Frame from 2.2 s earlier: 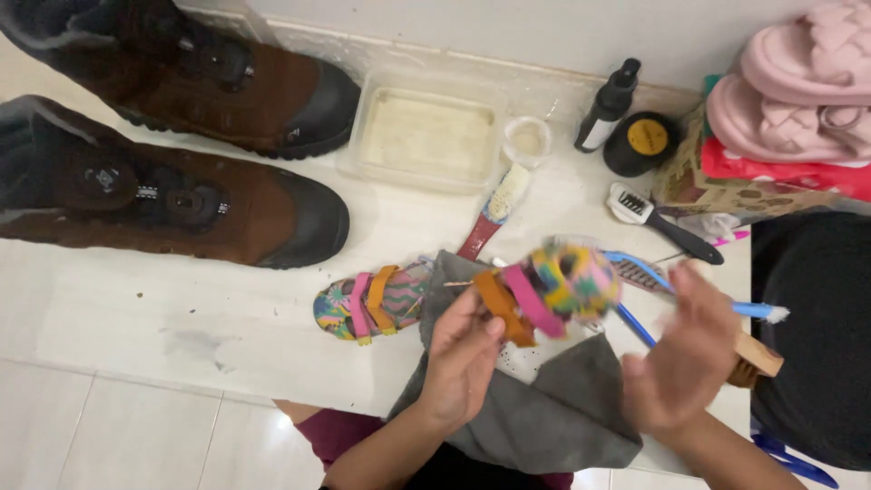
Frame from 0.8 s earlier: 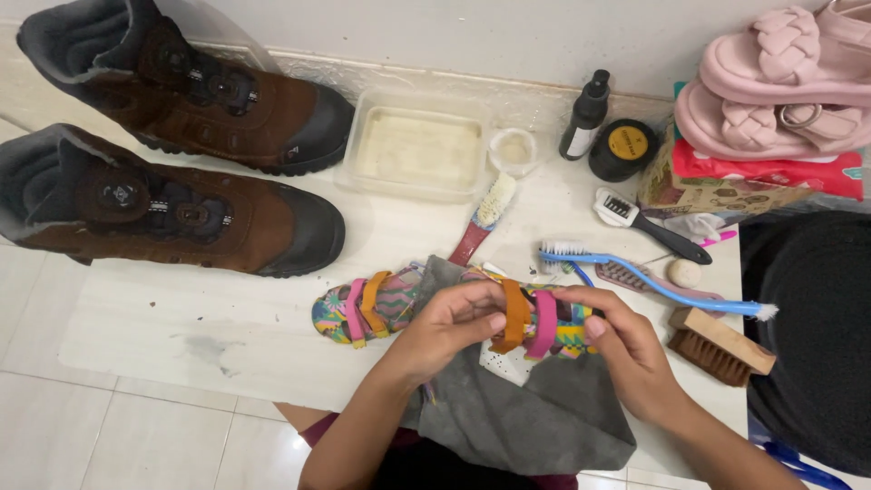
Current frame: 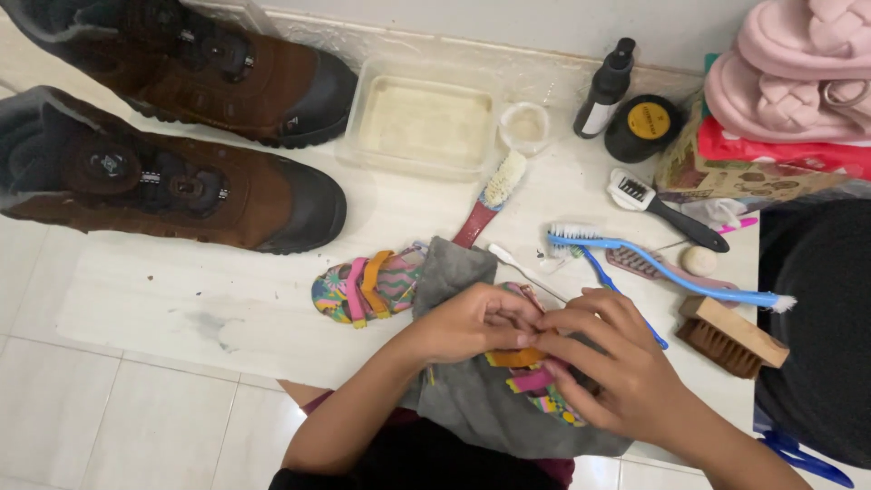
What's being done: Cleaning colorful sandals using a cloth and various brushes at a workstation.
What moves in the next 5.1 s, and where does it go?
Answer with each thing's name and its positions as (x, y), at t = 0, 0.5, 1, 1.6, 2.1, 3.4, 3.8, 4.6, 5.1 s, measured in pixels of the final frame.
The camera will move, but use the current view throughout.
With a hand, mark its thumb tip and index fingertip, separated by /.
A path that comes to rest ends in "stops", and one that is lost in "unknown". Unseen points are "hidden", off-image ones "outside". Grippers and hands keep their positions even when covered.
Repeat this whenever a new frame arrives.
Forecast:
colorful child's sandal with pink and orange straps: (533, 362) (521, 349) (522, 351) (526, 346) (525, 348) (547, 293) (551, 280) (583, 349) (537, 319)
left hand: (535, 341)/(548, 337) (524, 335)/(542, 334) (529, 343)/(538, 339) (517, 356)/(536, 334) (517, 353)/(536, 333) (503, 302)/(517, 267) (515, 302)/(517, 256) (523, 293)/(566, 288) (508, 304)/(532, 273)
right hand: (547, 362)/(535, 347) (533, 349)/(525, 344) (530, 347)/(526, 342) (538, 346)/(521, 325) (539, 356)/(531, 357) (610, 292)/(584, 255) (601, 283)/(591, 249) (655, 301)/(618, 267) (609, 359)/(624, 317)

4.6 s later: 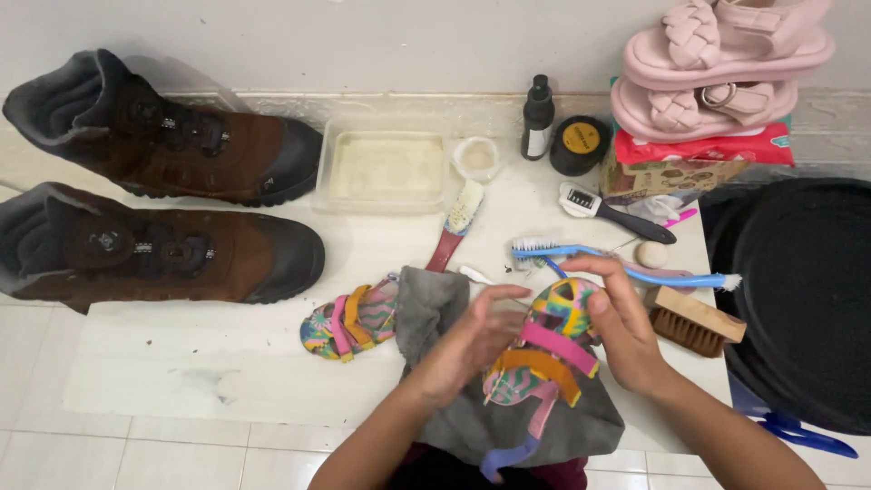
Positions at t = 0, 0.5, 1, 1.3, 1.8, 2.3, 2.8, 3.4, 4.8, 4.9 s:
colorful child's sandal with pink and orange straps: (544, 348) (507, 328) (515, 345) (510, 353) (448, 330) (419, 327) (423, 323) (416, 332) (469, 325) (467, 325)
left hand: (482, 304)/(525, 296) (476, 318)/(499, 288) (507, 340)/(520, 306) (506, 340)/(521, 311) (427, 325)/(448, 291) (405, 314)/(424, 285) (405, 308)/(429, 278) (376, 326)/(431, 288) (519, 342)/(493, 302) (516, 338)/(484, 300)
right hand: (595, 294)/(566, 270) (560, 350)/(564, 310) (543, 352)/(552, 339) (551, 365)/(557, 360) (539, 382)/(540, 313) (558, 340)/(546, 338) (652, 308)/(600, 325) (661, 312)/(638, 330) (542, 358)/(535, 351) (539, 360)/(533, 345)

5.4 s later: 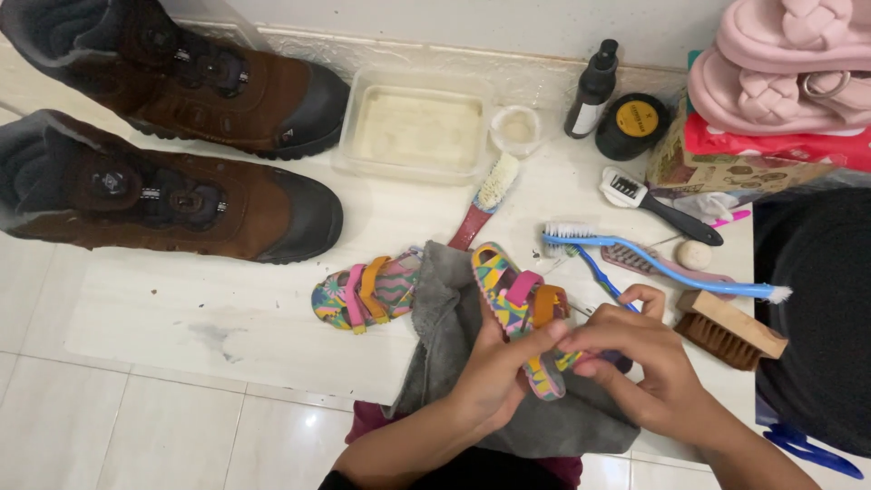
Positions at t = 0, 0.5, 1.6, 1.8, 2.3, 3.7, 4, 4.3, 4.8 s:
colorful child's sandal with pink and orange straps: (519, 316) (559, 310) (556, 314) (554, 315) (555, 310) (554, 310) (546, 310) (543, 306) (542, 299)
left hand: (556, 325)/(531, 281) (536, 366)/(524, 349) (541, 344)/(550, 341) (536, 357)/(539, 350) (540, 365)/(531, 348) (551, 385)/(527, 371) (534, 372)/(533, 359) (522, 370)/(521, 363) (529, 355)/(525, 348)
right hand: (576, 362)/(564, 350) (567, 350)/(558, 331) (551, 361)/(552, 350) (544, 367)/(550, 353) (547, 371)/(542, 344) (558, 371)/(558, 373) (535, 364)/(544, 356) (537, 367)/(548, 350) (540, 351)/(541, 351)

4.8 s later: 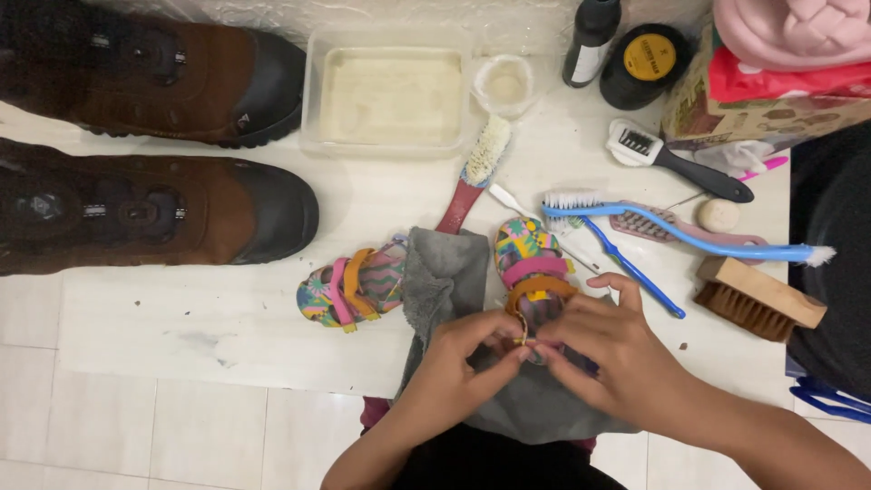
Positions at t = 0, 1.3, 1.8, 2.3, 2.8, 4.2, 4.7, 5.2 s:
colorful child's sandal with pink and orange straps: (539, 289) (530, 275) (528, 272) (527, 270) (527, 265) (524, 263) (518, 262) (517, 263)
left hand: (526, 353)/(522, 345) (508, 336)/(494, 329) (490, 335)/(487, 330) (487, 336)/(484, 332) (488, 334)/(485, 326) (482, 322)/(486, 315) (486, 327)/(482, 323) (486, 328)/(481, 329)
right hand: (540, 347)/(540, 346) (520, 326)/(523, 331) (507, 326)/(511, 336) (505, 325)/(499, 328) (503, 315)/(500, 326) (510, 309)/(500, 320) (496, 318)/(488, 304) (506, 318)/(492, 313)

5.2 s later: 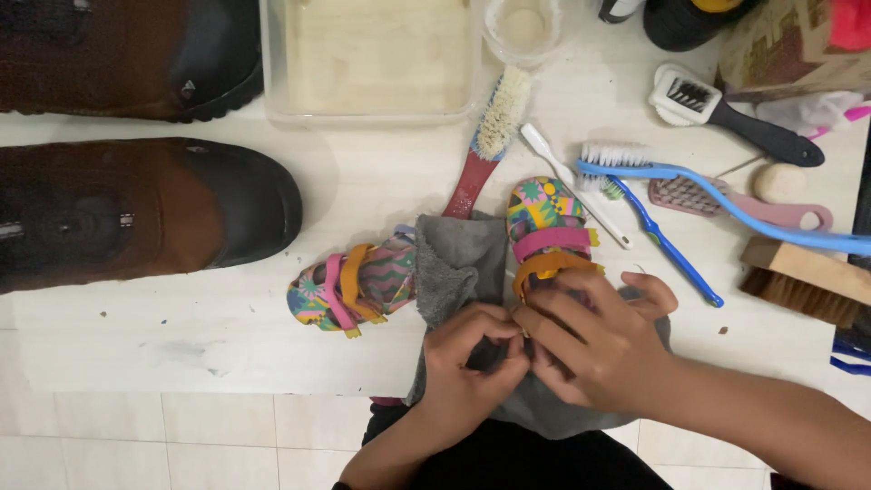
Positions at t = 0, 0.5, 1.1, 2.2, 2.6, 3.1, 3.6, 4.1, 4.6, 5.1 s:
colorful child's sandal with pink and orange straps: (553, 259) (554, 258) (554, 256) (565, 247) (569, 253) (577, 253) (584, 263) (625, 286) (603, 278) (623, 298)
left hand: (518, 336)/(513, 339) (521, 337)/(515, 338) (525, 342)/(518, 336) (489, 340)/(494, 343) (561, 352)/(544, 306) (579, 344)/(561, 331) (634, 364)/(621, 346) (598, 333)/(641, 240) (572, 331)/(632, 242) (586, 354)/(650, 260)
right hand: (542, 326)/(524, 319) (545, 315)/(531, 337) (541, 319)/(534, 329) (554, 321)/(560, 328) (597, 358)/(606, 298) (609, 313)/(617, 310) (633, 329)/(623, 317) (595, 407)/(609, 420) (605, 409)/(595, 397) (627, 475)/(608, 457)

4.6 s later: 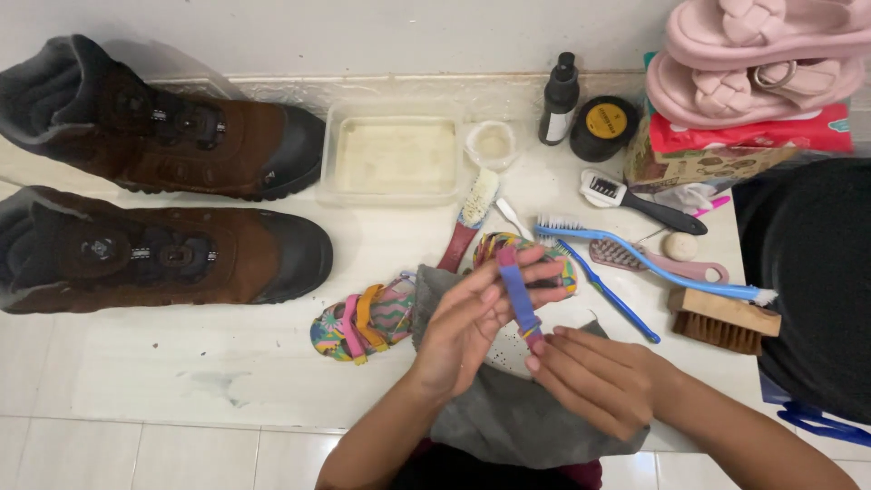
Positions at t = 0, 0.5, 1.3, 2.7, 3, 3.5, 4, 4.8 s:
colorful child's sandal with pink and orange straps: (524, 272) (538, 285) (534, 308) (535, 316) (525, 325) (555, 322) (559, 307) (599, 268)
left hand: (498, 288)/(540, 251) (507, 302)/(556, 265) (543, 354)/(565, 323) (556, 369)/(573, 345) (504, 349)/(524, 333) (522, 371)/(519, 386) (517, 358)/(521, 349) (524, 421)/(528, 357)
right hand: (541, 376)/(532, 365) (557, 423)/(544, 411) (580, 351)/(583, 341) (584, 324)/(581, 298) (593, 301)/(577, 352) (558, 359)/(541, 301) (569, 339)/(553, 293) (646, 282)/(592, 264)

